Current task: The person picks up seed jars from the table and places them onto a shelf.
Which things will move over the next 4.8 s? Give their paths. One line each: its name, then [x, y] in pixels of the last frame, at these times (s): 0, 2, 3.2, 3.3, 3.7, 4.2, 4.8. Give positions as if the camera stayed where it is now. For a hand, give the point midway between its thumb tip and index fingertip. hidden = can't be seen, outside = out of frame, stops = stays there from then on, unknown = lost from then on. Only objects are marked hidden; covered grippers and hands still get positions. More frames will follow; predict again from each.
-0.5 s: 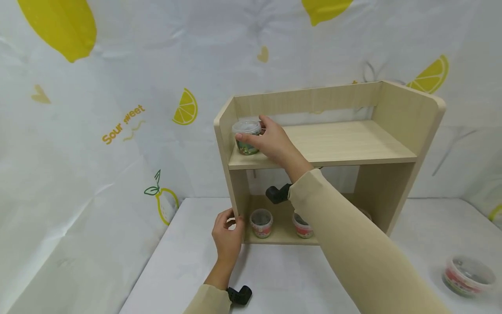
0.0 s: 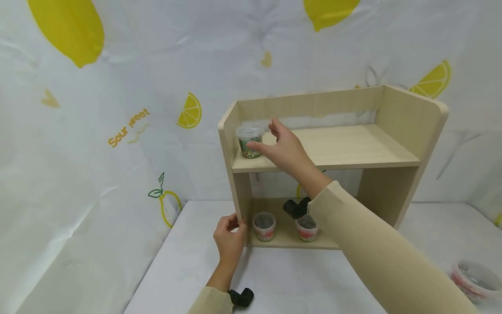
seed jar with pink label: [475, 282] hidden hidden hidden hidden [455, 271] [390, 202]

